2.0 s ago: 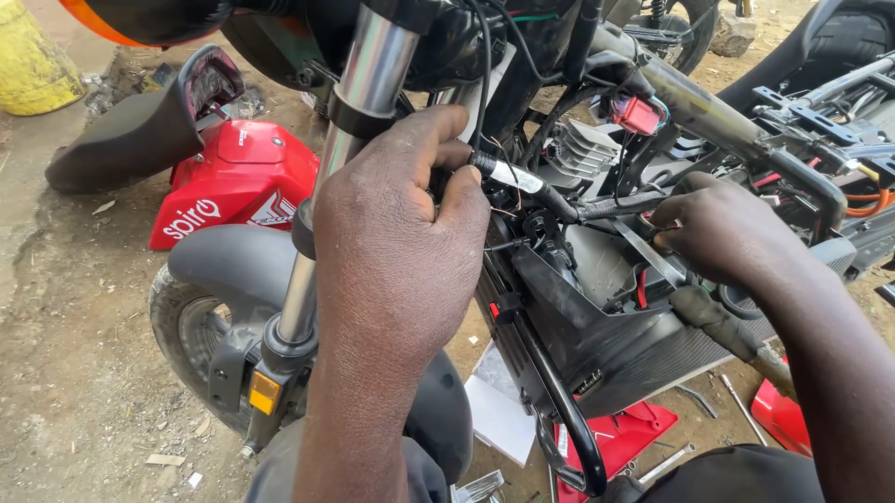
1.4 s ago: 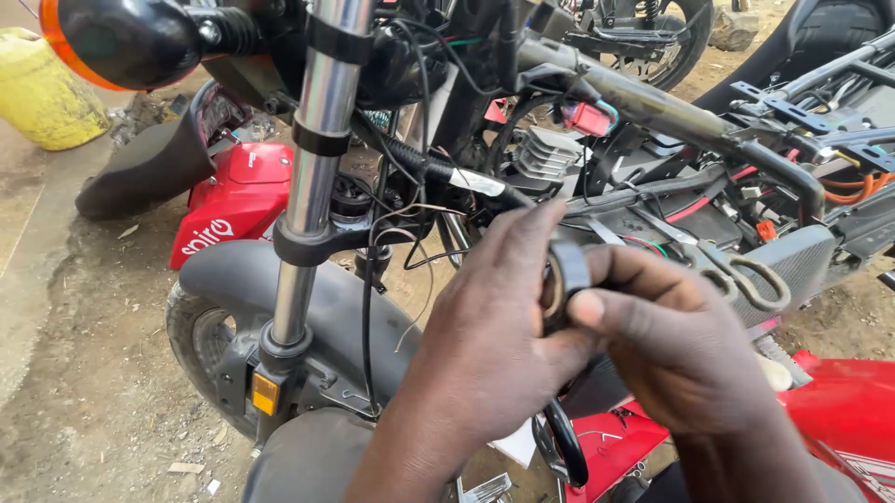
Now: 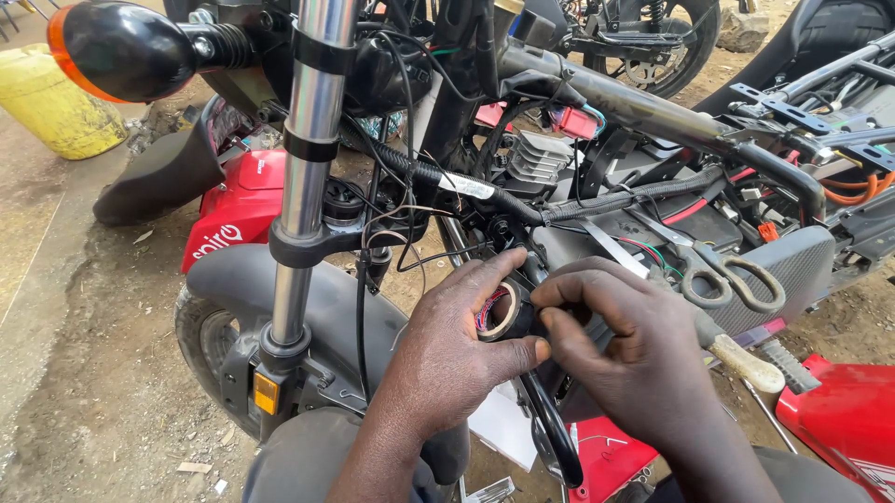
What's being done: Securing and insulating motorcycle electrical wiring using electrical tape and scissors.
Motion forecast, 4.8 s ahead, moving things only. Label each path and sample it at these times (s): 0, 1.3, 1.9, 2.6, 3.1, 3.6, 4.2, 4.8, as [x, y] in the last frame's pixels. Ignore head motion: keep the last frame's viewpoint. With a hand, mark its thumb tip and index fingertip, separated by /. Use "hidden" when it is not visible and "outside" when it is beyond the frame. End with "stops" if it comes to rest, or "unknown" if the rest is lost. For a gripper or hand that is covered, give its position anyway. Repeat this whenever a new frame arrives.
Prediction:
roll of black electrical tape: [505, 312] [526, 318] [543, 343] [553, 338] [556, 335] [527, 312] [532, 329] [531, 321]
grey-handled scissors: [702, 263] [702, 263] [702, 263] [703, 256] [711, 261] [752, 341] [660, 341] [754, 269]
left hand: [540, 350]/[525, 251] [560, 356]/[560, 269] [587, 389]/[569, 352] [574, 351]/[587, 326] [568, 356]/[584, 305] [540, 333]/[552, 278] [549, 350]/[562, 295] [544, 339]/[560, 276]
right hand: [551, 313]/[541, 305] [575, 305]/[579, 319] [601, 287]/[599, 304] [724, 265]/[738, 259] [736, 279]/[727, 261] [833, 400]/[793, 323] [713, 381]/[680, 333] [769, 288]/[772, 283]

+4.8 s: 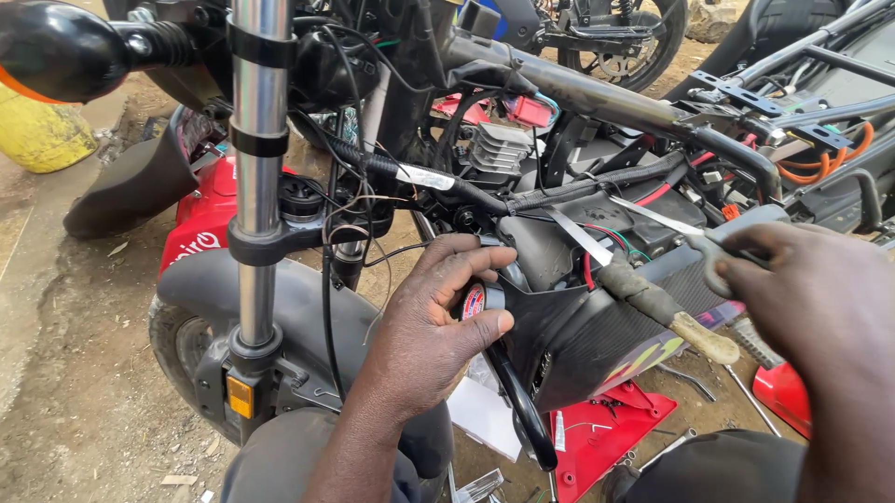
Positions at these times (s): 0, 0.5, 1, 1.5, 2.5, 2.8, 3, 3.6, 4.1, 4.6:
roll of black electrical tape: [482, 300] [513, 293] [627, 196] [610, 204] stops
grey-handled scissors: [705, 243] [643, 248] stops
short strip of black tape: [491, 243] [485, 221] [481, 237] [481, 260] [468, 274] [489, 235] [454, 164] [386, 129] [376, 133] [354, 144]
thin electrical wires with stripped ends: [355, 217] [355, 217] [355, 217] [355, 217] [355, 217] [361, 204] [366, 194] [380, 164] [368, 156] [338, 162]
left hand: [501, 320]/[514, 257] [515, 308]/[511, 232] [501, 293]/[500, 262] [480, 301]/[483, 296] [455, 282]/[445, 250] [352, 224]/[355, 199] [353, 172]/[321, 114] [323, 167]/[324, 152] [330, 160]/[332, 148] [295, 148]/[293, 156]
right hand: [721, 262]/[726, 258] [534, 368]/[537, 262] [615, 215]/[622, 176] [498, 245]/[472, 238] [485, 282]/[478, 265] [507, 235]/[501, 228] [460, 160]/[465, 171] [401, 132]/[396, 134] [393, 134]/[376, 133] [366, 148]/[354, 156]

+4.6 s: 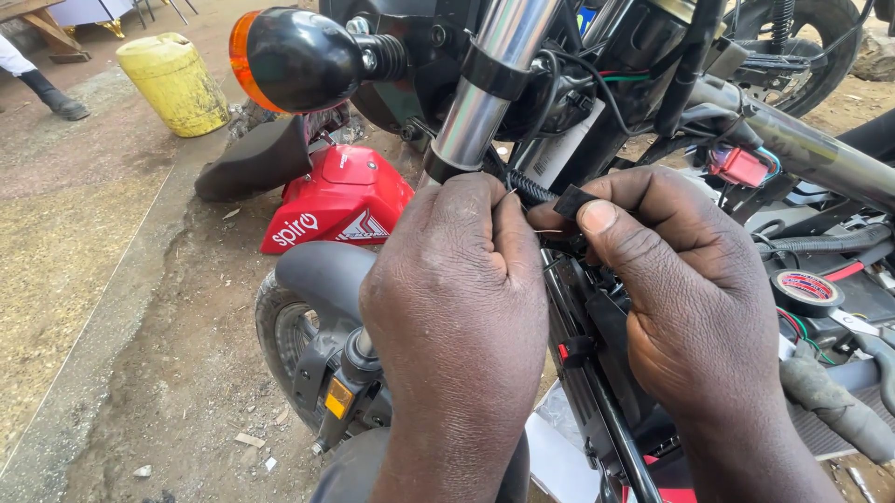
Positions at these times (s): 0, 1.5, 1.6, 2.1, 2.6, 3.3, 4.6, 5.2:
short strip of black tape: [573, 203] [488, 205] [486, 202] [497, 199] [501, 204] [512, 205] [521, 182] [528, 192]
thin electrical wires with stripped ends: [515, 203] [476, 223] [477, 223] [488, 229] [497, 251] [504, 246] [527, 237] [545, 233]
left hand: [506, 197]/[503, 207] [473, 217]/[467, 197] [471, 217]/[468, 197] [489, 215]/[482, 199] [497, 220]/[494, 199] [500, 227]/[505, 207] [523, 192]/[523, 205] [549, 247]/[492, 159]
right hand: [592, 211]/[566, 214] [506, 211]/[501, 232] [505, 211]/[516, 240] [517, 207]/[512, 230] [521, 210]/[516, 231] [525, 212]/[526, 225] [544, 207]/[533, 203] [548, 200]/[556, 211]

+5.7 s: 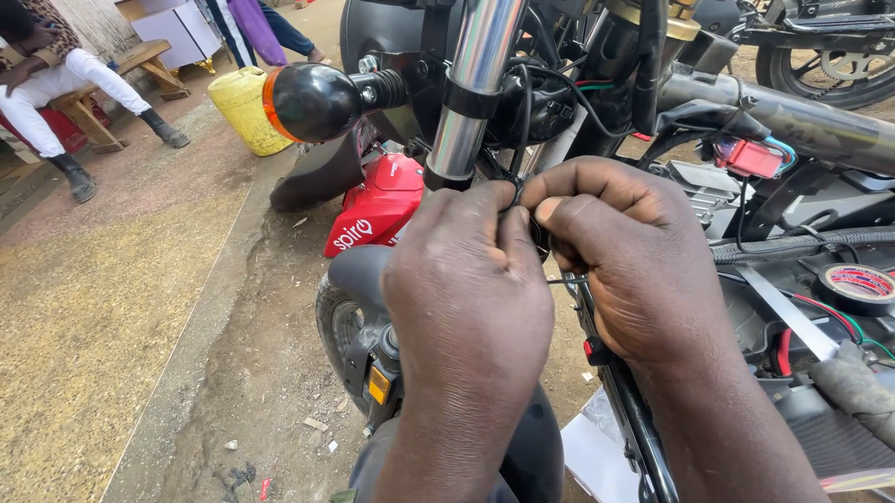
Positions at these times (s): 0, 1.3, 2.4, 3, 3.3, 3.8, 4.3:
short strip of black tape: [519, 193] [522, 204] [511, 181] [512, 186] [516, 170] [531, 191] [545, 212]
thin electrical wires with stripped ends: [531, 226] [515, 231] [523, 218] [524, 213] [527, 211] [538, 199] [539, 237]
left hand: [509, 209]/[516, 196] [498, 200]/[512, 209] [510, 198]/[515, 199] [500, 204]/[467, 172] [512, 189]/[515, 187] [535, 207]/[516, 196] [529, 198]/[534, 218]
right hand: [548, 220]/[516, 213] [538, 195]/[528, 183] [531, 191]/[518, 180] [527, 181]/[528, 188] [529, 185]/[530, 192] [561, 216]/[536, 153] [581, 224]/[544, 189]

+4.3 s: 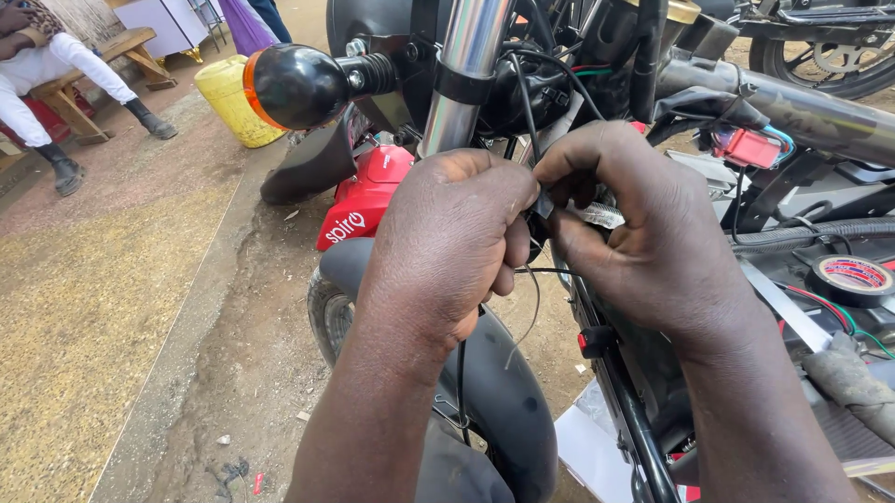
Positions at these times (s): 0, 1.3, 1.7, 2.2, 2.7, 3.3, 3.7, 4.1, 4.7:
short strip of black tape: [543, 204] hidden [517, 179] hidden hidden [518, 201] [505, 204] [512, 188] hidden
thin electrical wires with stripped ends: [536, 231] [539, 197] [530, 204] [529, 217] [521, 201] [514, 231] [511, 228] [518, 212] [525, 236]
left hand: [525, 190]/[531, 211] [544, 200]/[543, 205] [514, 187]/[526, 199] [515, 210]/[511, 230] [504, 191]/[500, 163] [501, 194]/[512, 209] [492, 194]/[503, 217] [496, 199]/[511, 196] [497, 182]/[507, 197]
right hand: [580, 217]/[541, 180] [556, 164]/[524, 163] [529, 185]/[530, 183] [526, 183]/[507, 179] [515, 176]/[511, 179] [517, 211]/[499, 161] [527, 177]/[512, 170] [526, 176]/[520, 171] [548, 162]/[557, 171]

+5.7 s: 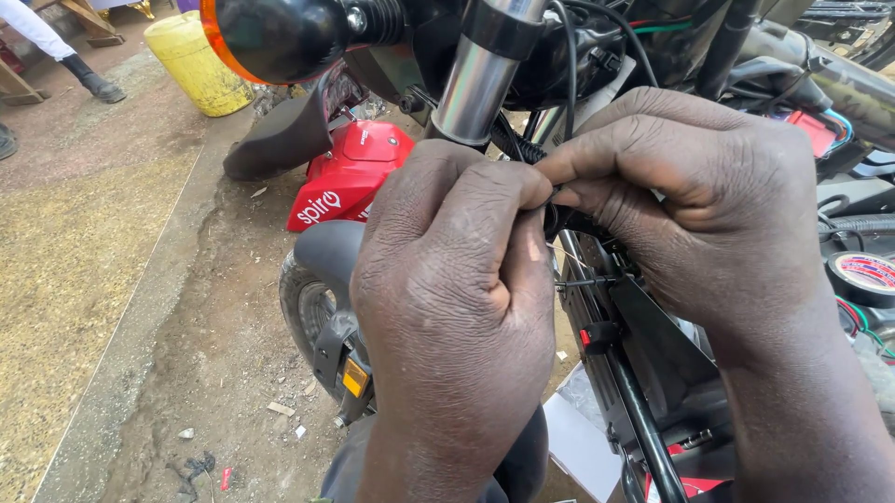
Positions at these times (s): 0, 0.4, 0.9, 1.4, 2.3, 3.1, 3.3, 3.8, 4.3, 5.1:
short strip of black tape: hidden [557, 191] [574, 174] [574, 174] hidden hidden hidden hidden hidden hidden
thin electrical wires with stripped ends: [559, 245] [567, 251] [586, 259] [608, 252] [601, 250] [600, 251] [597, 249] [595, 257] [598, 260] [590, 252]
left hand: [526, 201]/[542, 204] [528, 217]/[537, 213] [540, 259]/[563, 247] [563, 250]/[580, 233] [579, 252]/[568, 249] [581, 250]/[566, 247] [578, 248]/[565, 251] [571, 254]/[599, 241] [568, 256]/[592, 242] [564, 241]/[585, 240]
right hand: [535, 178]/[540, 180] [552, 174]/[565, 174] [624, 170]/[616, 84] [637, 249]/[632, 219] [601, 259]/[604, 248] [601, 255]/[612, 241] [597, 255]/[612, 239] [607, 245]/[608, 254] [614, 252]/[610, 253] [611, 253]/[621, 244]

